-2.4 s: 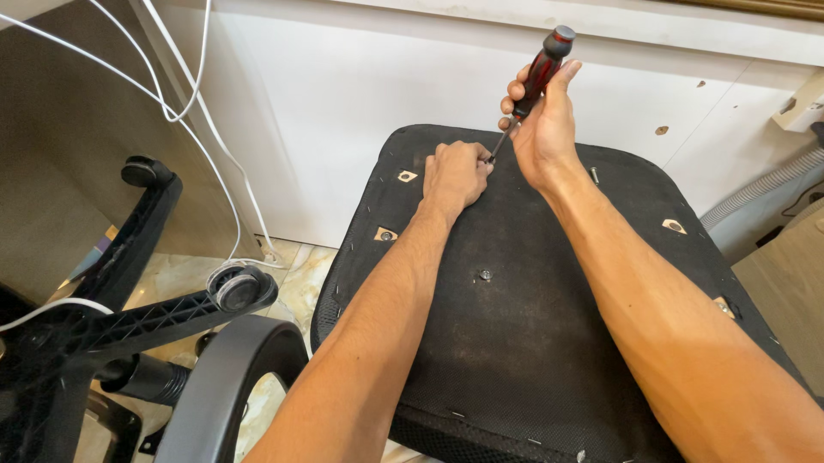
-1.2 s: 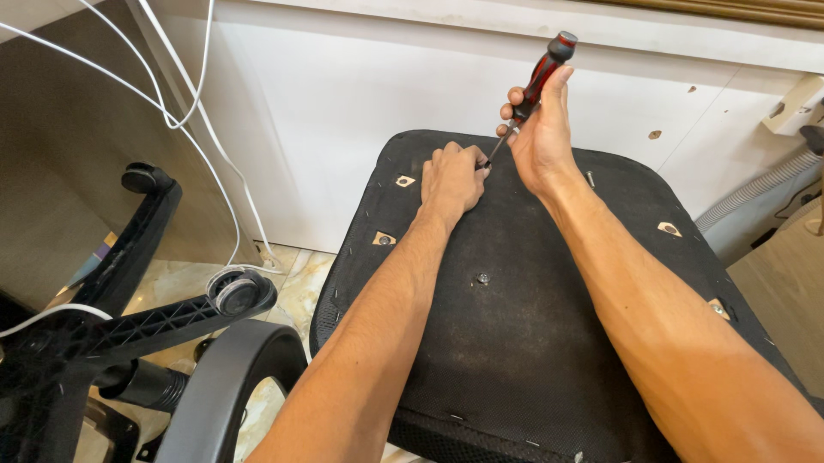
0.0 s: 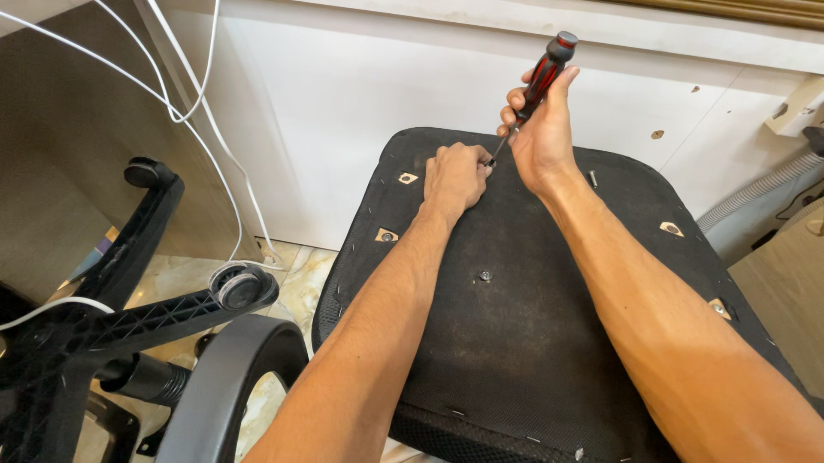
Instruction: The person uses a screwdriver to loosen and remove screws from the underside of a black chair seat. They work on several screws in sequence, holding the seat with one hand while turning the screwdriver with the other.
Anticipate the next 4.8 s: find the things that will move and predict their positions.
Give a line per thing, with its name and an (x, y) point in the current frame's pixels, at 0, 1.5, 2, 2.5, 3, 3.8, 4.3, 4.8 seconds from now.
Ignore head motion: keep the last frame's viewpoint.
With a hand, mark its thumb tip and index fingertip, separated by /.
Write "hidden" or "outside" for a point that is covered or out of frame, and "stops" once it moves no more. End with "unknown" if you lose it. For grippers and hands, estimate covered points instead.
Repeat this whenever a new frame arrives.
red and black screwdriver: (534, 90) (541, 92) (534, 92) (540, 91) (542, 93) (541, 89) (568, 97) (636, 130)
right hand: (579, 69)/(527, 85) (589, 71)/(540, 88) (577, 70)/(523, 92) (578, 73)/(537, 90) (586, 75)/(531, 91) (584, 75)/(532, 93) (621, 76)/(565, 91) (610, 144)/(632, 152)

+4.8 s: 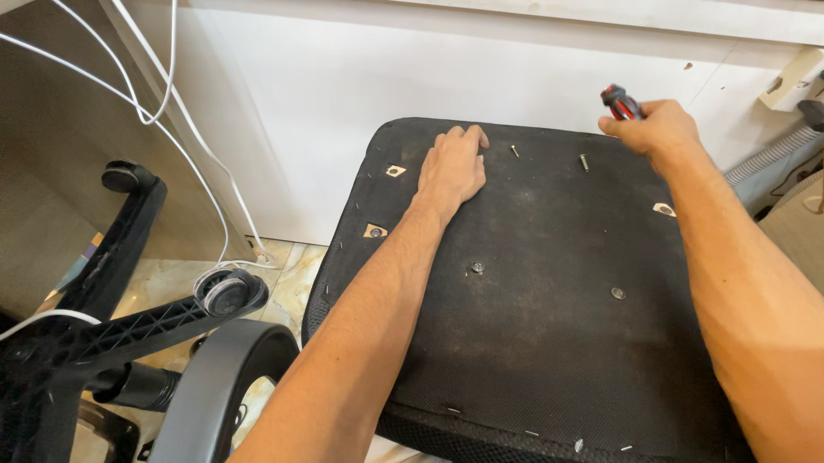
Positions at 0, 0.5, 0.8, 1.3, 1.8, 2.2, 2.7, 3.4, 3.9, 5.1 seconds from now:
red and black screwdriver: (627, 111) (598, 144) (598, 143) (602, 155) (604, 146) (645, 121) (652, 72) (646, 77) (643, 82) (651, 77)
left hand: (479, 160)/(482, 146) (501, 163)/(509, 153) (579, 197)/(569, 170) (591, 202)/(571, 174) (591, 199)/(575, 172) (590, 197)/(580, 167) (589, 197)/(582, 164) (590, 198)/(581, 154) (584, 197)/(584, 164) (585, 194)/(579, 167)
right hand: (601, 126)/(623, 133) (580, 166)/(595, 157) (580, 157)/(593, 147) (582, 167)/(595, 154) (577, 158)/(589, 152) (629, 88)/(621, 104) (639, 60)/(652, 43) (633, 65)/(655, 43) (634, 67)/(649, 55) (650, 56)/(669, 41)

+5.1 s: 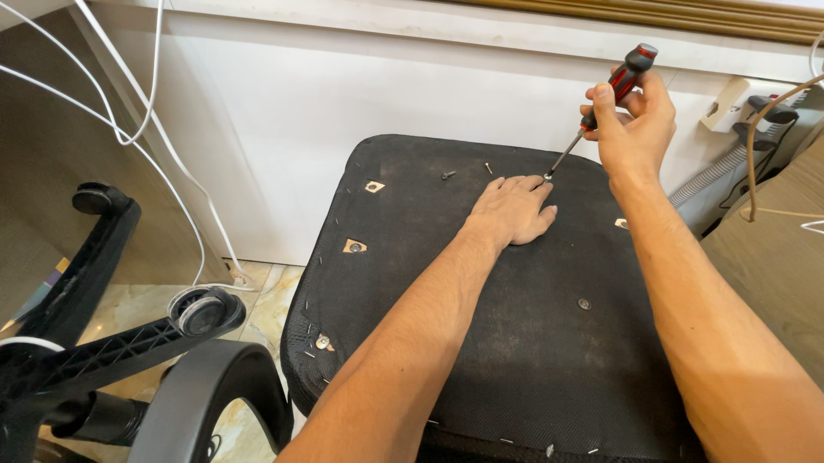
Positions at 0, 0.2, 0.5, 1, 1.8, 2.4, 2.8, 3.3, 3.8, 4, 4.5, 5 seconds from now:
red and black screwdriver: (603, 103) (597, 103) (582, 101) (590, 100) (601, 103) (590, 101) (584, 102) (602, 103) (602, 103) (597, 100) (603, 106) (610, 105)
right hand: (600, 85)/(617, 72) (591, 90)/(606, 62) (573, 114)/(594, 85) (588, 101)/(586, 94) (605, 89)/(593, 93) (591, 95)/(579, 90) (586, 89)/(570, 87) (616, 87)/(598, 84) (615, 91)/(593, 93) (585, 95)/(587, 93) (589, 89)/(586, 94) (590, 101)/(594, 97)

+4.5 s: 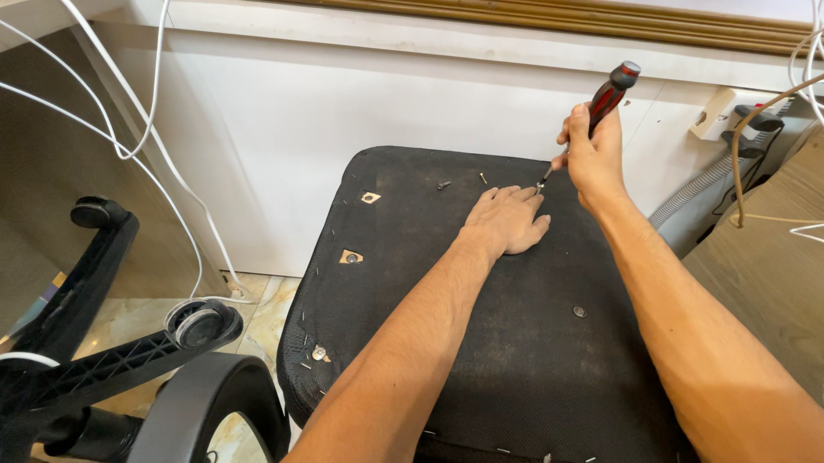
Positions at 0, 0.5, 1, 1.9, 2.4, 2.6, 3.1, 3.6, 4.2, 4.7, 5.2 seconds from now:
left hand: (546, 219)/(537, 197) (550, 219)/(543, 198) (552, 219)/(555, 202) (581, 237)/(552, 196) (577, 236)/(549, 200) unknown
right hand: (579, 101)/(577, 105) (581, 112)/(585, 108) (600, 104)/(586, 105) (585, 109)/(588, 106) (596, 106)/(586, 106) (582, 110)/(585, 109) (573, 111)/(577, 109) (578, 107)/(581, 109) (584, 107)/(574, 99) (580, 114)/(575, 108) (564, 118)/(567, 111)

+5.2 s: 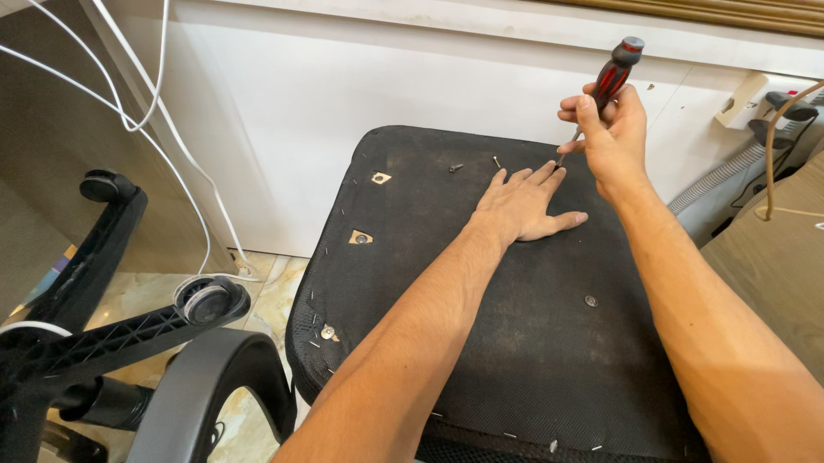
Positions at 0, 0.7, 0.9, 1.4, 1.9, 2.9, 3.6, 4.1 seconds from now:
right hand: (585, 100)/(588, 93) (596, 89)/(600, 87) (590, 98)/(588, 81) (589, 103)/(585, 92) (580, 97)/(586, 89) (588, 93)/(588, 94) (614, 86)/(594, 90) (592, 99)/(587, 95)

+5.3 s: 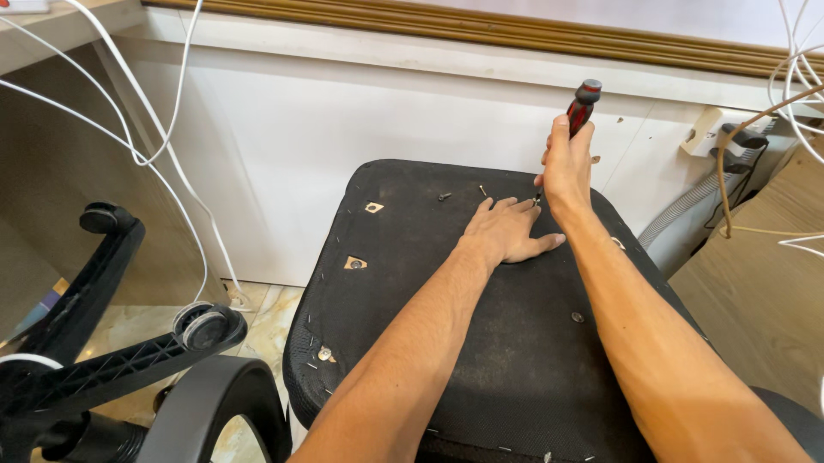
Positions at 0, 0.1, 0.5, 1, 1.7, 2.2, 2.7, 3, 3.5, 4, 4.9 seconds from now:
red and black screwdriver: (570, 131) (567, 130) (581, 124) (575, 120) (592, 132) (579, 128) (563, 139) (547, 137) (548, 140) (559, 143) (563, 142)
long silver screw: (536, 201) (537, 202) (536, 197) (536, 192) (535, 192) (532, 192) (523, 196) stops
left hand: (562, 240)/(536, 209) (563, 240)/(536, 210) (563, 235)/(537, 204) (563, 233)/(536, 202) (561, 233)/(534, 201) (558, 231)/(530, 201) (549, 233)/(523, 207) stops
right hand: (560, 120)/(559, 129) (563, 120)/(557, 113) (583, 111)/(568, 111) (576, 114)/(562, 110) (575, 123)/(577, 123) (567, 124)/(566, 120) (555, 128)/(553, 127) (532, 139)/(536, 132) (533, 138)/(544, 135) (545, 138)/(549, 138) (549, 138)/(555, 137)

